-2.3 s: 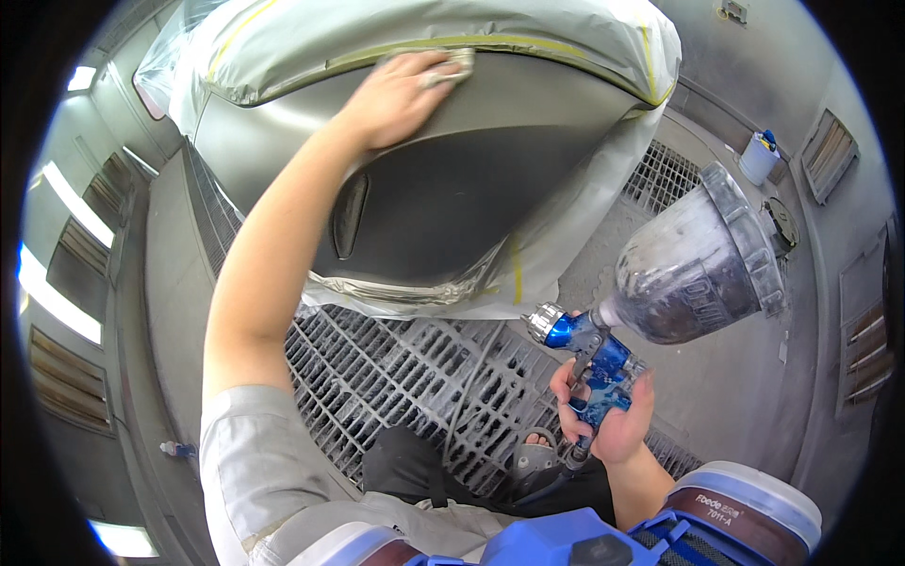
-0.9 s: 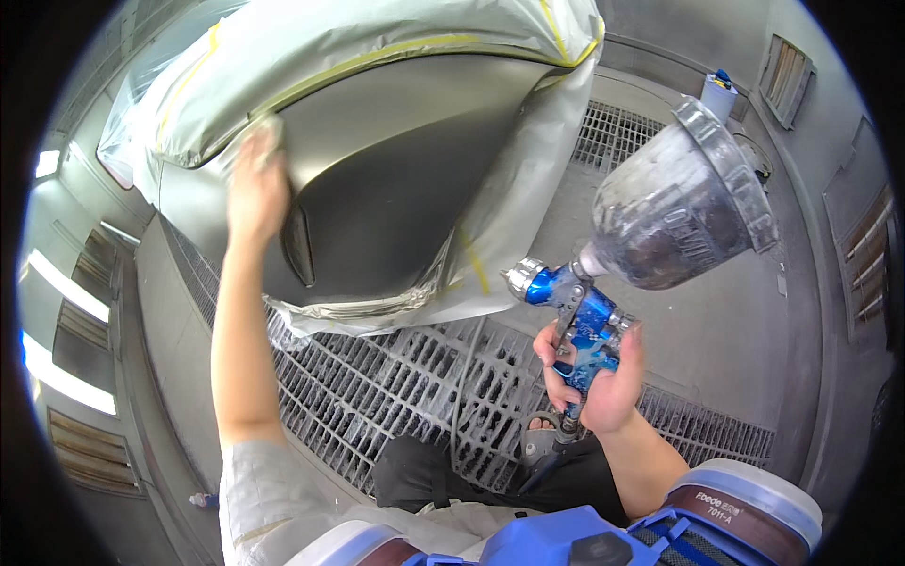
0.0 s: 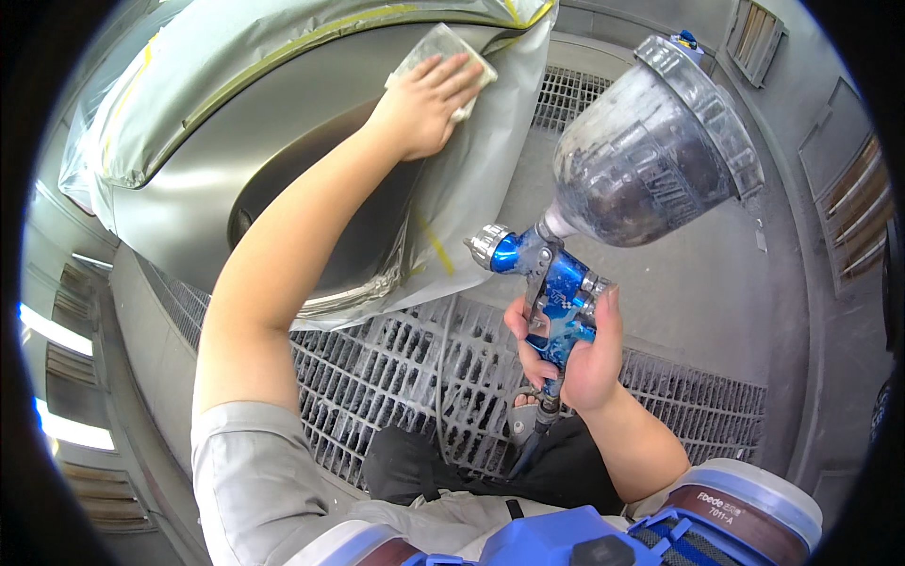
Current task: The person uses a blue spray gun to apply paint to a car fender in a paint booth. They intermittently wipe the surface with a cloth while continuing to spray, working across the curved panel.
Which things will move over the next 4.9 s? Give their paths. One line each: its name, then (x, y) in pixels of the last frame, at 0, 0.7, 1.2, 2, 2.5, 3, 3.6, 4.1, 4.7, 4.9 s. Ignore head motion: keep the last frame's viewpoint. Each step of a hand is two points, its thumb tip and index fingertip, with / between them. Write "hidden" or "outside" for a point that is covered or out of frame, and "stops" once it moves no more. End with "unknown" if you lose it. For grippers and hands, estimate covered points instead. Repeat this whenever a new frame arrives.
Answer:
blue spray gun with paint cup: (561, 272) (581, 259) (588, 254) (581, 259) (563, 267) (572, 264) (581, 250) (597, 220) (334, 293) (205, 305)
folded off-white wiping cloth: (444, 65) (366, 59) (489, 36) (361, 59) (316, 91) (320, 82) (419, 151) (409, 498) (174, 423) (134, 379)
left hand: (451, 114)/(480, 80) (393, 88)/(389, 55) (508, 59)/(505, 34) (380, 91)/(379, 48) (330, 126)/(336, 81) (350, 106)/(338, 65) (422, 199)/(445, 158) (381, 469)/(398, 488) (129, 394)/(170, 394) (113, 373)/(146, 368)
right hand: (613, 282)/(520, 312) (639, 270)/(538, 286) (642, 271)/(542, 277) (642, 274)/(533, 291) (621, 273)/(522, 304) (624, 273)/(531, 306) (646, 263)/(530, 286) (672, 210)/(531, 275) (370, 255)/(315, 353) (155, 280)/(212, 410)

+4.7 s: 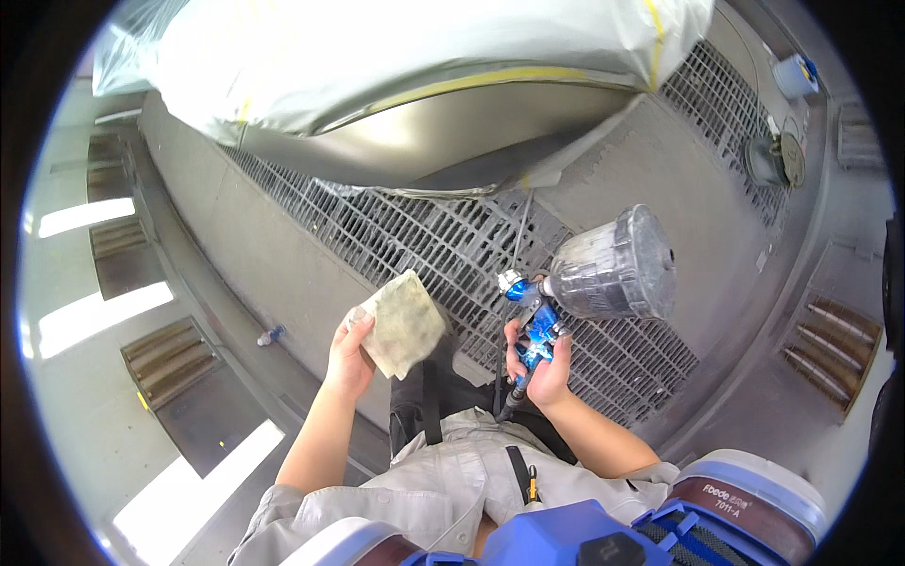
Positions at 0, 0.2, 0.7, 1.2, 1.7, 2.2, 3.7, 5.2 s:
blue spray gun with paint cup: (544, 311) (500, 312) (389, 330) (380, 378) (385, 414) (327, 358) (348, 272) (358, 270)
folded off-white wiping cloth: (403, 324) (334, 290) (277, 255) (305, 336) (245, 335) (192, 186) (322, 137) (281, 130)
left hand: (368, 316)/(380, 299) (321, 293)/(332, 273) (245, 248)/(276, 228) (285, 318)/(308, 313) (220, 320)/(243, 313) (169, 181)/(188, 163) (341, 154)/(332, 137) (314, 140)/(300, 131)
right hand: (573, 334)/(518, 312) (525, 337)/(472, 333) (404, 358)/(376, 343) (388, 413)/(371, 373) (395, 448)/(372, 402) (326, 395)/(340, 325) (357, 301)/(337, 265) (369, 291)/(348, 266)

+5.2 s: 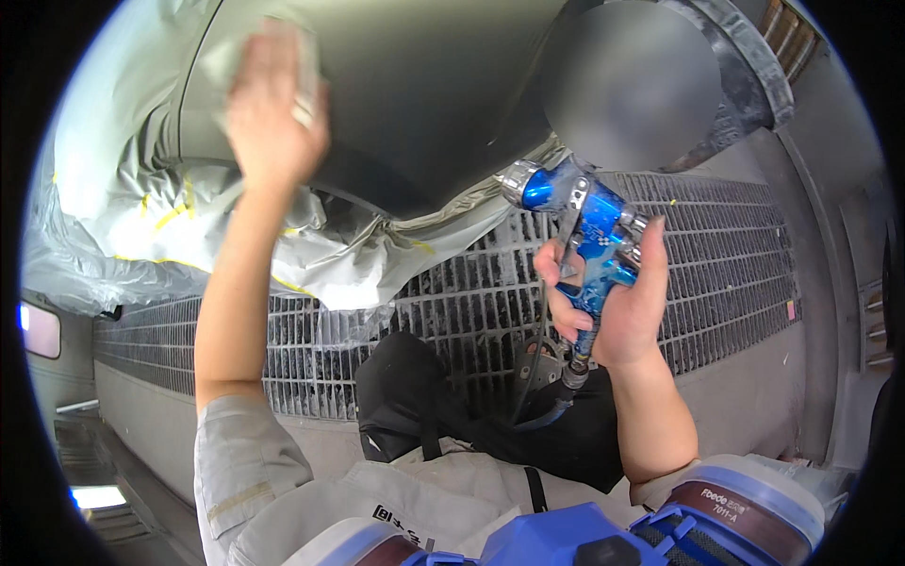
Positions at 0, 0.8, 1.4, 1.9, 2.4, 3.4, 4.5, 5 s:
blue spray gun with paint cup: (598, 209) (577, 221) (575, 219) (571, 221) (588, 207) (602, 210) (578, 211) (584, 210)
folded off-white wiping cloth: (264, 74) (212, 91) (410, 195) (234, 118) (426, 153) (437, 298) (394, 314) (397, 315)
left hand: (325, 97)/(314, 40) (259, 99)/(230, 48) (414, 222)/(431, 187) (282, 134)/(266, 82) (415, 183)/(434, 138) (426, 277)/(428, 285) (388, 307)/(392, 317) (389, 307)/(393, 320)
right hand: (659, 213)/(558, 246) (646, 217)/(536, 266) (650, 202)/(542, 284) (647, 212)/(535, 284) (662, 225)/(540, 275) (674, 230)/(549, 264) (659, 222)/(536, 274) (660, 224)/(535, 265)

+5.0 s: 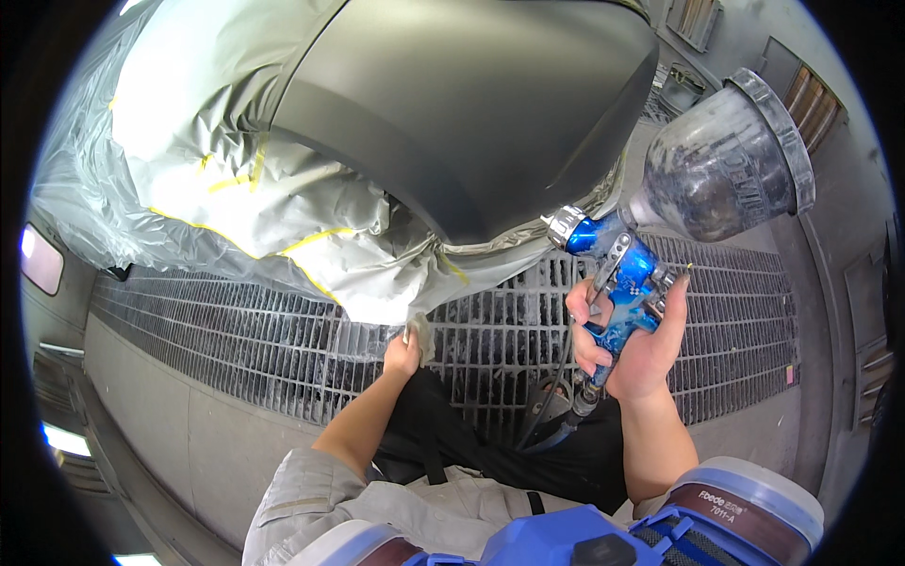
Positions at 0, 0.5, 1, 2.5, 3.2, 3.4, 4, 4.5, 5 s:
blue spray gun with paint cup: (632, 255) (635, 257) (630, 253) (678, 215) (646, 170) (691, 132) (680, 218) (649, 120) (694, 201)
folded off-white wiping cloth: (419, 337) (327, 276) (466, 138) (511, 426) (502, 426) (493, 431) (489, 447) stops
left hand: (414, 328)/(413, 341) (334, 277)/(316, 252) (475, 177)/(493, 125) (560, 424)/(570, 408) (550, 421)/(574, 383) (538, 426)/(559, 395) (528, 439)/(538, 429) (523, 427)/(533, 423) (516, 426)/(524, 425)
right hand: (689, 272)/(586, 295) (694, 276)/(588, 310) (693, 272)/(584, 311) (774, 279)/(590, 262) (763, 192)/(586, 213) (778, 182)/(617, 178) (754, 250)/(623, 243) (742, 149)/(589, 142) (756, 242)/(642, 220)

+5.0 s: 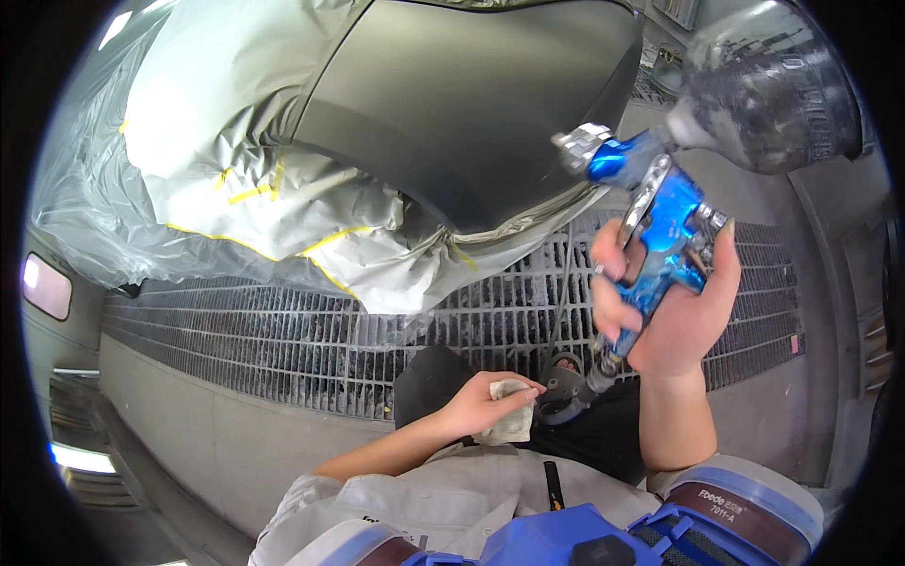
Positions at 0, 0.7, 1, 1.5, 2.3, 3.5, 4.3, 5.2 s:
blue spray gun with paint cup: (670, 190) (641, 248) (631, 224) (628, 213) (625, 222) (625, 234) (644, 246) (626, 244)
folded off-white wiping cloth: (508, 412) (543, 402) (542, 384) (532, 361) (438, 354) (444, 352) (453, 352) (455, 353)
left hand: (535, 394)/(542, 394) (569, 387)/(575, 385) (566, 366)/(575, 357) (565, 349)/(562, 337) (425, 338)/(417, 347) (440, 333)/(427, 346) (450, 332)/(437, 344) (453, 336)/(441, 344)
right hand: (726, 219)/(628, 208) (691, 263)/(599, 282) (687, 235)/(590, 245) (686, 235)/(581, 244) (681, 239)/(580, 246) (684, 259)/(574, 281) (701, 276)/(591, 288) (684, 264)/(581, 292)

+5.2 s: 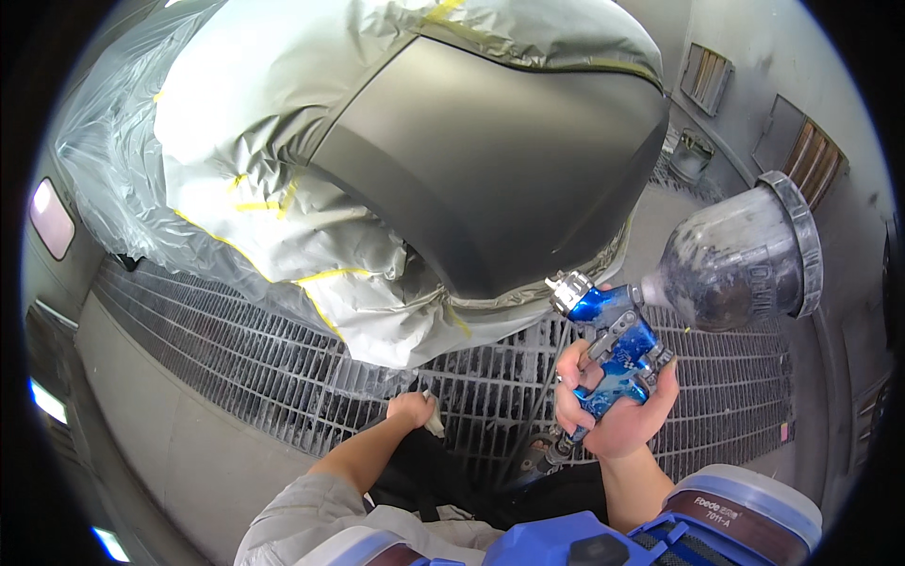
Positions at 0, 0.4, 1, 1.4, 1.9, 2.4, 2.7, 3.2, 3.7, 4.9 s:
right hand: (687, 351)/(575, 372) (683, 356)/(570, 371) (674, 357)/(563, 368) (669, 354)/(567, 371) (680, 358)/(567, 353) (687, 356)/(573, 372) (691, 353)/(583, 367) (691, 352)/(582, 367) (685, 354)/(573, 368) (684, 358)/(570, 380)

